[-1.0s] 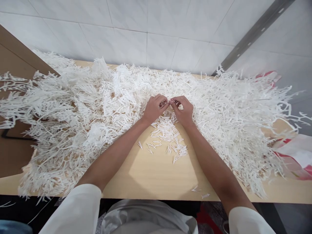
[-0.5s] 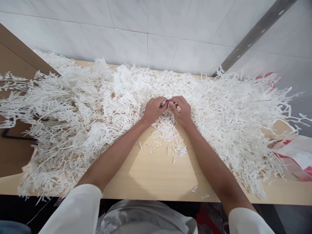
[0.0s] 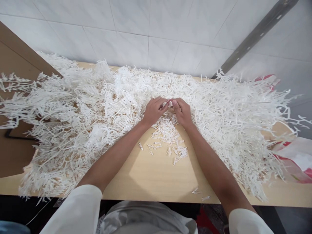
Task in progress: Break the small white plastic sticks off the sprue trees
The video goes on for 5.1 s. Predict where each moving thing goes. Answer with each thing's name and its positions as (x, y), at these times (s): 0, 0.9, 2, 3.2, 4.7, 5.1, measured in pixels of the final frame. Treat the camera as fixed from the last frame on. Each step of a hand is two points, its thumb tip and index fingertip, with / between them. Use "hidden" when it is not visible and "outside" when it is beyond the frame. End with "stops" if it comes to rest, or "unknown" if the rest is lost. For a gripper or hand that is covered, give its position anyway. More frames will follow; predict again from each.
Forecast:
left hand: (169, 103)/(167, 104) (168, 106)/(169, 105) (169, 104)/(168, 104) (169, 104)/(168, 104) (169, 107)/(168, 111) (169, 102)/(168, 105)
right hand: (172, 102)/(168, 103) (171, 104)/(170, 104) (171, 102)/(170, 103) (171, 100)/(170, 106) (179, 97)/(179, 102) (173, 100)/(169, 104)

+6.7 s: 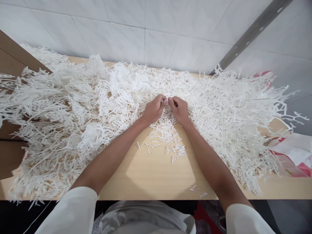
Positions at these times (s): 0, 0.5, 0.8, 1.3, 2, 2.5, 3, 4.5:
left hand: (167, 100)/(165, 103) (164, 97)/(163, 99) (164, 97)/(163, 100) (168, 102)/(166, 105) (165, 98)/(163, 102) (161, 96)/(163, 93) (165, 97)/(162, 93) (166, 98)/(159, 108)
right hand: (169, 97)/(171, 106) (172, 97)/(167, 99) (168, 100)/(167, 105) (176, 93)/(173, 99) (172, 95)/(171, 103) (165, 102)/(163, 102) (172, 96)/(171, 103) (175, 95)/(175, 96)

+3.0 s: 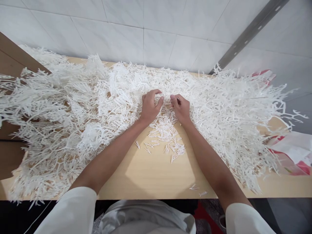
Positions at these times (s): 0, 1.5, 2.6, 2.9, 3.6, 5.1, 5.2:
small white plastic sprue branch: (160, 98) (160, 100) (164, 100) (165, 101) (166, 103) (153, 96) (160, 100)
left hand: (164, 97)/(162, 93) (165, 97)/(158, 107) (167, 102)/(166, 101) (166, 102)/(166, 102) (167, 105)/(165, 105) (159, 98)/(159, 100) (161, 98)/(160, 99)
right hand: (171, 95)/(170, 103) (174, 94)/(174, 95) (169, 99)/(170, 96) (167, 100)/(169, 97) (167, 103)/(172, 101) (165, 105)/(169, 110) (166, 102)/(167, 106)

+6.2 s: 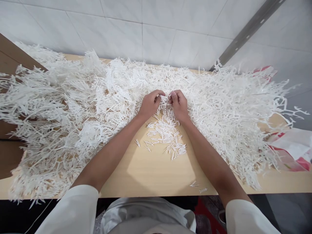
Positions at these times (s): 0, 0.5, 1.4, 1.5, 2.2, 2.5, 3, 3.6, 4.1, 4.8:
small white plastic sprue branch: (162, 98) (162, 99) (167, 100) (167, 100) (166, 100) (165, 100) (155, 95) (160, 97) stops
left hand: (159, 96)/(165, 95) (165, 98)/(164, 100) (165, 99)/(163, 103) (165, 100)/(163, 103) (165, 99)/(162, 102) (166, 99)/(163, 102) (161, 91)/(160, 94) (166, 97)/(163, 96) (164, 96)/(163, 96) (162, 97)/(161, 97)
right hand: (173, 92)/(170, 97) (165, 98)/(166, 97) (170, 97)/(169, 99) (170, 97)/(169, 99) (166, 95)/(167, 100) (167, 98)/(168, 102) (172, 92)/(172, 92) (169, 94)/(168, 95) (164, 96)/(164, 97) (165, 96)/(165, 99)

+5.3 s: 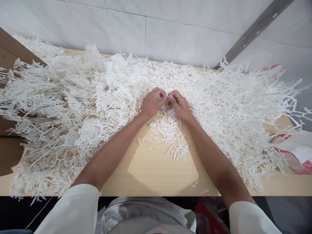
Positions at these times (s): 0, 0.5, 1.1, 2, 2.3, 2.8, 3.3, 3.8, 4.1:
small white plastic sprue branch: (163, 97) (157, 93) (162, 97) (160, 94) (162, 96) (154, 93) (159, 93) (160, 96) (156, 93)
left hand: (166, 96)/(166, 97) (163, 90)/(162, 92) (168, 96)/(166, 96) (164, 93)/(164, 95) (166, 95)/(167, 96) (160, 91)/(160, 93) (162, 88)/(162, 90) (164, 89)/(158, 91) (161, 87)/(158, 90)
right hand: (170, 96)/(168, 100) (179, 90)/(176, 89) (167, 96)/(167, 94) (175, 93)/(173, 91) (169, 93)/(167, 98) (163, 101)/(168, 107) (180, 88)/(173, 100) (165, 99)/(169, 86) (172, 94)/(174, 86)

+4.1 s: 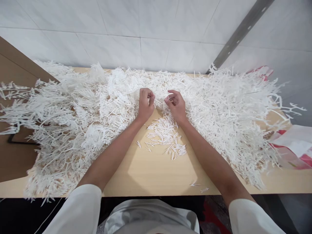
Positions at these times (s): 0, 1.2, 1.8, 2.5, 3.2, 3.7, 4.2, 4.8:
small white plastic sprue branch: (151, 99) (158, 99) (159, 99) (161, 100) (159, 102) (159, 104) (155, 101) (157, 104)
left hand: (154, 93)/(153, 96) (161, 101)/(161, 88) (163, 102)/(163, 93) (156, 100)/(161, 99) (162, 102)/(161, 102) (163, 104)/(163, 105) (159, 99)/(160, 102) (162, 102)/(160, 106)
right hand: (165, 98)/(167, 92) (159, 102)/(158, 96) (161, 100)/(160, 97) (170, 94)/(169, 98) (163, 98)/(163, 102) (164, 100)/(167, 106) (167, 96)/(166, 95) (162, 100)/(164, 105)

